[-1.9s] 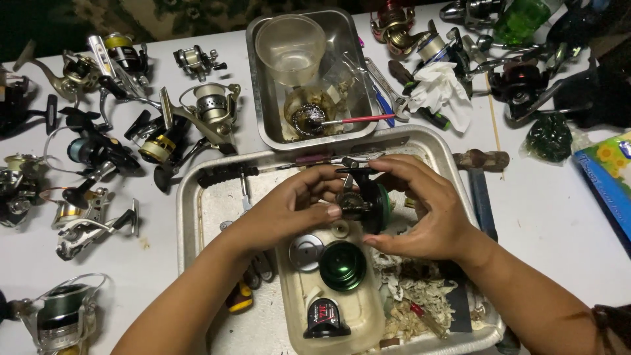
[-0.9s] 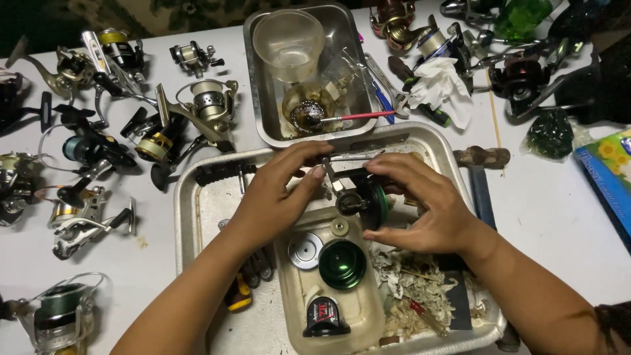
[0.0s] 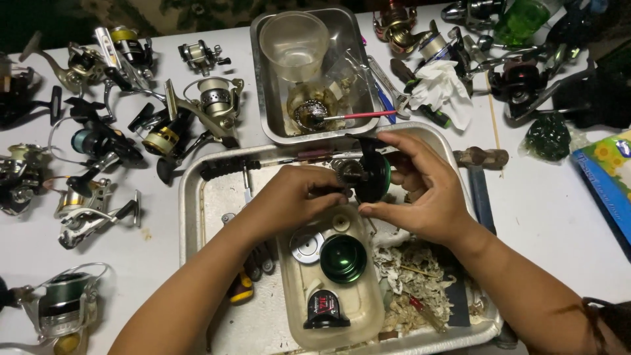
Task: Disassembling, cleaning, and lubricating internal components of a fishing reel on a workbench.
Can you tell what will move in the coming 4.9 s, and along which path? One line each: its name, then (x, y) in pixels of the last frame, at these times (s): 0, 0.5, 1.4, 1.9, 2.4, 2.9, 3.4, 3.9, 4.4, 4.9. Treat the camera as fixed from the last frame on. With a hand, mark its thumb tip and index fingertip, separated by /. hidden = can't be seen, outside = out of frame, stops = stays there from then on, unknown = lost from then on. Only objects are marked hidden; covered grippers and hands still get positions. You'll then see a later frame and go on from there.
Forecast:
black and green fishing reel body with crank handle: (365, 175) (357, 188) (382, 173) (379, 171) (372, 179) (365, 185) (368, 173) (369, 178) (347, 163) (313, 141)
left hand: (344, 200)/(348, 197) (332, 190)/(349, 178) (322, 183)/(329, 177) (337, 208)/(339, 168) (347, 200)/(350, 190) (314, 147)/(321, 135) (309, 160)/(317, 148) (308, 143)/(354, 148) (325, 153)/(337, 167) (296, 138)/(307, 145)
right hand: (364, 209)/(379, 138) (359, 228)/(367, 150) (393, 209)/(393, 131) (384, 207)/(393, 132) (376, 221)/(383, 141) (370, 222)/(379, 145) (370, 206)/(388, 134) (381, 217)/(375, 135) (362, 196)/(354, 108) (407, 230)/(394, 216)

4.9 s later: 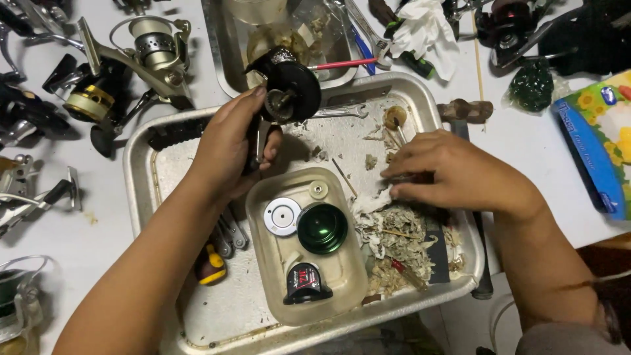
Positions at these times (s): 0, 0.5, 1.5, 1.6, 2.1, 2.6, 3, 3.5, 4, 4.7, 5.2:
black and green fishing reel body with crank handle: (284, 96) (270, 86) (322, 127) (322, 128) (329, 148) (334, 150) (334, 147) (331, 107) (309, 94) (309, 103) (304, 96)
small crumpled piece of white tissue: (373, 201) (404, 195) (354, 147) (353, 145) (352, 142) (360, 157) (361, 159) (359, 132) (331, 117) (333, 118) (342, 114)
left hand: (263, 93)/(277, 101) (246, 86)/(257, 102) (303, 124)/(323, 110) (308, 126)/(326, 117) (321, 138)/(327, 125) (326, 140)/(334, 126) (325, 134)/(332, 121) (320, 94)/(339, 88) (291, 83)/(306, 64) (289, 98)/(304, 77) (276, 99)/(285, 78)
right hand: (393, 195)/(379, 180) (430, 197)/(448, 192) (351, 127)/(354, 118) (350, 124)/(352, 113) (346, 132)/(342, 120) (353, 150)/(349, 129) (351, 150)/(347, 123) (350, 125)/(348, 87) (324, 108)/(315, 67) (330, 106)/(320, 69) (323, 114)/(321, 59)

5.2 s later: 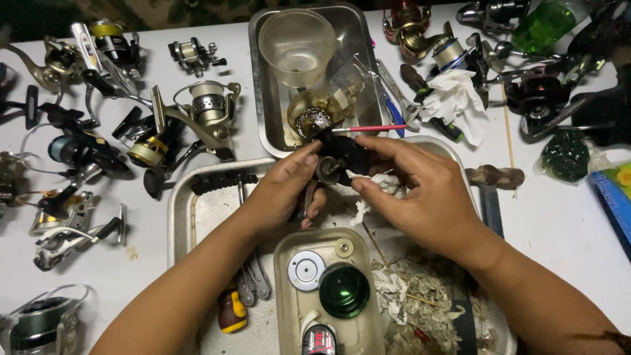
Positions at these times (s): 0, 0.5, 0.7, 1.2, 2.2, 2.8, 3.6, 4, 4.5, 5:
black and green fishing reel body with crank handle: (338, 163) (328, 168) (325, 161) (333, 153) (350, 192) (347, 209) (339, 214) (337, 211) (337, 201) (342, 213)
small crumpled piece of white tissue: (376, 192) (348, 211) (356, 180) (360, 171) (365, 185) (363, 197) (364, 198) (378, 196) (381, 193) (380, 212)
left hand: (313, 163)/(321, 138) (306, 168)/(326, 145) (305, 158)/(318, 132) (313, 157)/(326, 134) (336, 180)/(346, 155) (338, 193)/(359, 181) (326, 191)/(346, 199) (318, 184)/(336, 195) (317, 176)/(336, 185) (332, 189)/(346, 205)
right hand: (357, 185)/(358, 138) (351, 204)/(361, 189) (358, 190)/(366, 183) (361, 157)/(364, 152) (360, 167)/(357, 133) (361, 175)/(356, 172) (356, 180)/(341, 164) (357, 171)/(344, 157) (360, 173)/(356, 164) (352, 180)/(344, 162)

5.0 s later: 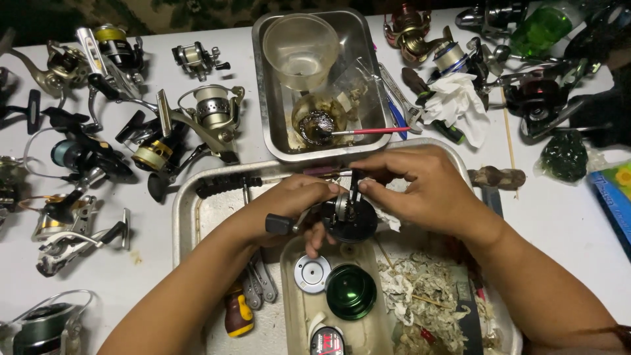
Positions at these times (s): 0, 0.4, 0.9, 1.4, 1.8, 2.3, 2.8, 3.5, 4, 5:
black and green fishing reel body with crank handle: (348, 214) (352, 211) (353, 186) (345, 176) (332, 163) (343, 178) (346, 187) (333, 188) (328, 192) (335, 190)
small crumpled piece of white tissue: (388, 213) (385, 212) (391, 199) (380, 177) (394, 174) (406, 171) (400, 177) (376, 182) (371, 183) (381, 177)
left hand: (338, 191)/(352, 207) (338, 188)/(349, 209) (321, 145)/(351, 172) (324, 157)/(357, 157) (320, 147)/(334, 142) (354, 189)/(341, 154) (362, 201)/(348, 158) (322, 161)/(341, 161) (323, 167)/(339, 176) (329, 168)/(331, 199)
right hand: (360, 181)/(352, 164) (361, 170)/(353, 163) (384, 158)/(385, 152) (384, 145)/(386, 141) (387, 140)/(390, 134) (369, 153)/(368, 149) (370, 170)/(379, 169) (381, 158)/(386, 151) (357, 196)/(351, 182) (366, 174)/(369, 182)

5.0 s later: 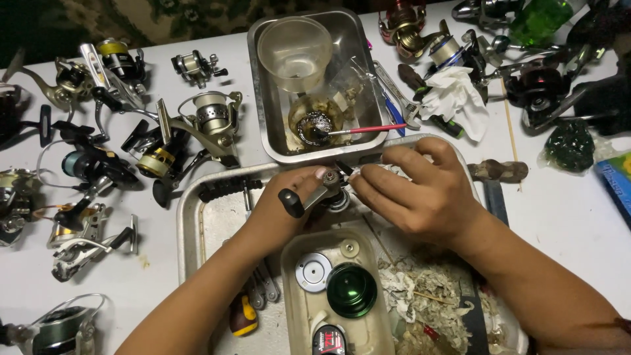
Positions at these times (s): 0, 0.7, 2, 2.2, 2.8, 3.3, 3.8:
black and green fishing reel body with crank handle: (331, 189) (328, 191) (334, 197) (332, 195) (322, 183) (325, 186) (320, 180)
small crumpled piece of white tissue: (373, 176) (363, 199) (350, 169) (353, 178) (383, 181) (362, 182) (359, 175)
left hand: (323, 168)/(328, 198) (320, 169)/(319, 199) (322, 177)/(335, 186) (316, 175)/(337, 183) (323, 198)/(326, 158) (323, 199)/(329, 164) (317, 194)/(324, 157)
right hand: (358, 173)/(361, 181) (357, 201)/(368, 192) (361, 184)/(349, 171) (353, 198)/(357, 182) (369, 179)/(355, 167) (357, 189)/(350, 166) (356, 183)/(364, 174)

